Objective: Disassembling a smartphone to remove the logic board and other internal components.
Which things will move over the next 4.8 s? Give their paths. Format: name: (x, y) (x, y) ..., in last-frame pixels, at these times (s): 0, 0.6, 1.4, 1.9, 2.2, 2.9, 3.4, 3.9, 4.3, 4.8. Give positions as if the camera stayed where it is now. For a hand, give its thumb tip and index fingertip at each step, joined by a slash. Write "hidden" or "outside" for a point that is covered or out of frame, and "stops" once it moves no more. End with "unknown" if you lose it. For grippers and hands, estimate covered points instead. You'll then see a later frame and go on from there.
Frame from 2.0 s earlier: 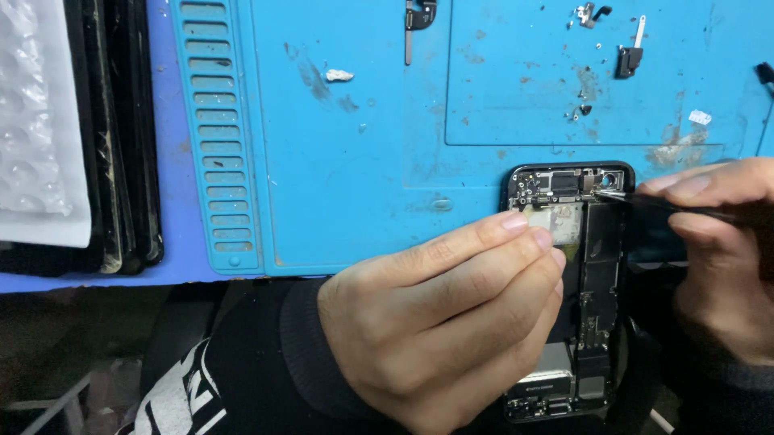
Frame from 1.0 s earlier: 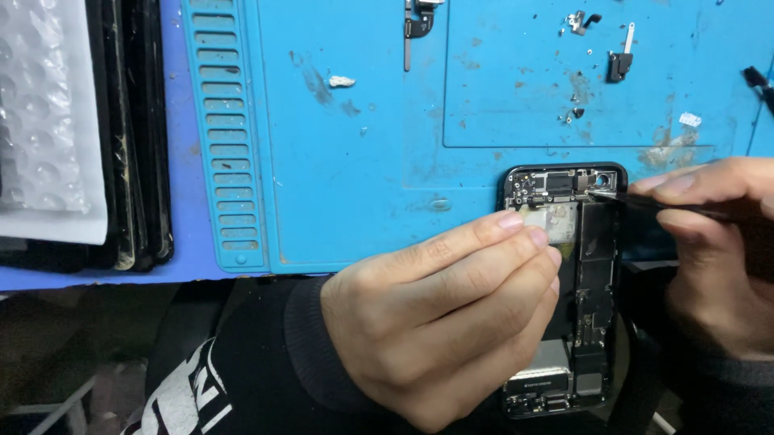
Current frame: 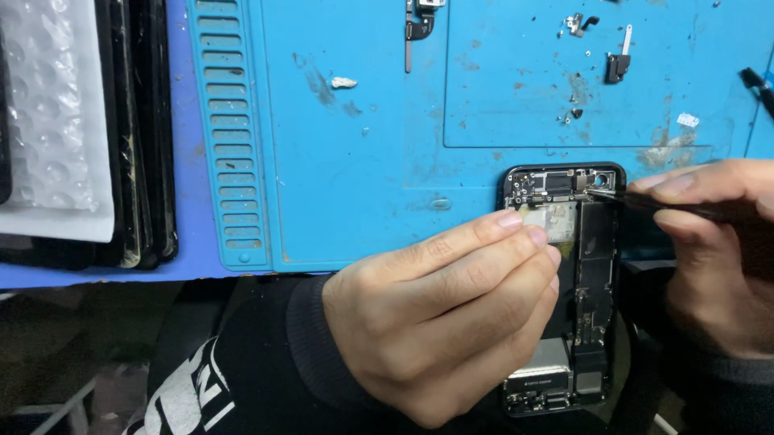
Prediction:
opened smartphone chassis: (560, 288) (559, 287) (559, 288) (560, 287) (559, 286) (563, 294) (575, 342) (588, 348) (598, 346) (595, 345)
black fine-tipped tweezers: (701, 209) (699, 211) (702, 209) (700, 206) (699, 205) (705, 205) (769, 215) outside outside outside
left hand: (506, 290)/(529, 272) (504, 288)/(525, 274) (508, 292)/(528, 272) (507, 296)/(528, 271) (507, 291)/(527, 271) (511, 300)/(539, 273) (527, 346)/(565, 320) (517, 343)/(574, 322) (520, 339)/(585, 322) (519, 337)/(583, 321)
right hand: (668, 191)/(679, 212) (667, 195)/(674, 209) (678, 195)/(674, 206) (680, 191)/(680, 204) (675, 197)/(680, 209) (689, 196)/(686, 201) (706, 194)/(750, 184) (712, 191)/outside (725, 194)/outside (722, 197)/outside

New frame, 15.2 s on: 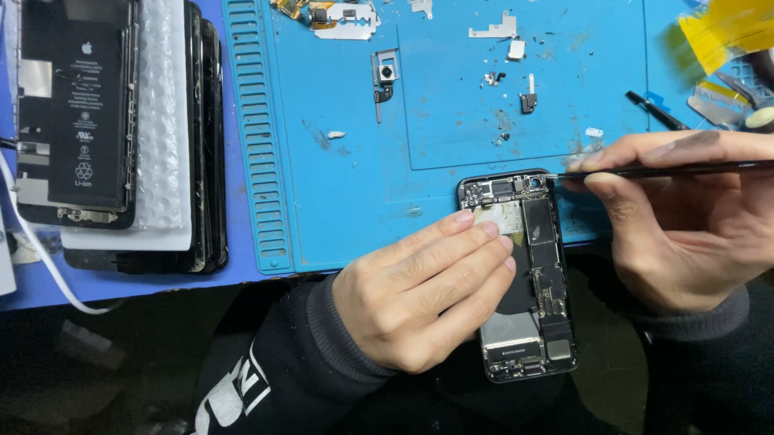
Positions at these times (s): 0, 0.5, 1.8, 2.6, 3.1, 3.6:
black fine-tipped tweezers: (664, 170) (665, 170) (704, 59) (635, 22) (634, 21) (643, 19)
right hand: (602, 167)/(659, 153) (602, 166)/(655, 154) (687, 79)/(679, 84) (618, 48)/(608, 53) stops

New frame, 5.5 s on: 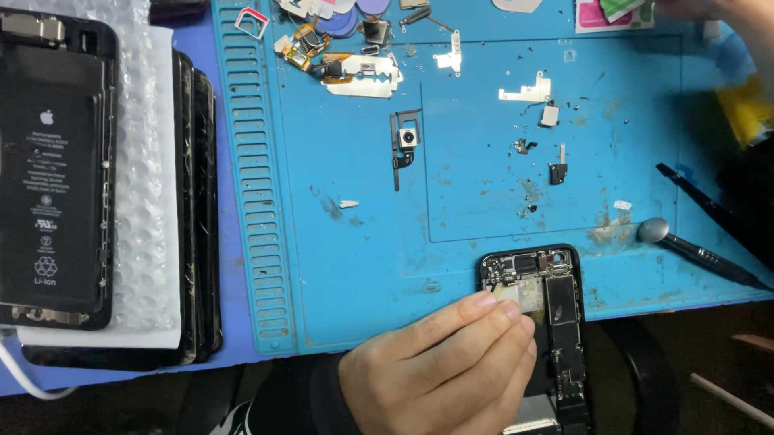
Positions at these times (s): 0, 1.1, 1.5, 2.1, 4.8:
opened smartphone chassis: (537, 356) (537, 355) (536, 361) (546, 373) (596, 431)
black fine-tipped tweezers: hidden hidden hidden (698, 73) outside
left hand: (512, 348)/(528, 348) (505, 348)/(528, 347) (508, 359)/(525, 350) (518, 379)/(531, 356) outside/(569, 408)

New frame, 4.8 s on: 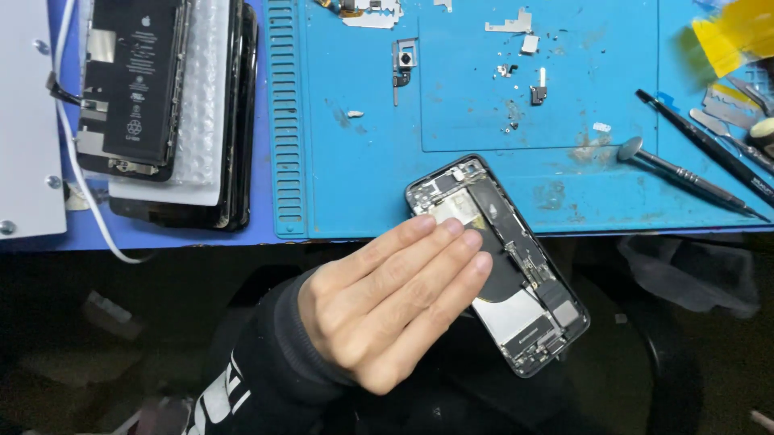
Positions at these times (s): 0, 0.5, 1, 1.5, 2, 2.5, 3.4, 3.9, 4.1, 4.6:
opened smartphone chassis: (498, 265) (457, 235) (460, 218) (481, 215) (474, 203) (424, 199) (419, 199) (422, 195) stops
left hand: (449, 275)/(476, 245) (432, 287)/(454, 253) (442, 280)/(459, 243) (404, 282)/(396, 258) (360, 266)/(327, 179) (384, 251)/(352, 134) (382, 226)/(356, 135) (381, 268)/(343, 170) (378, 258)/(340, 197) (377, 247)/(346, 213)

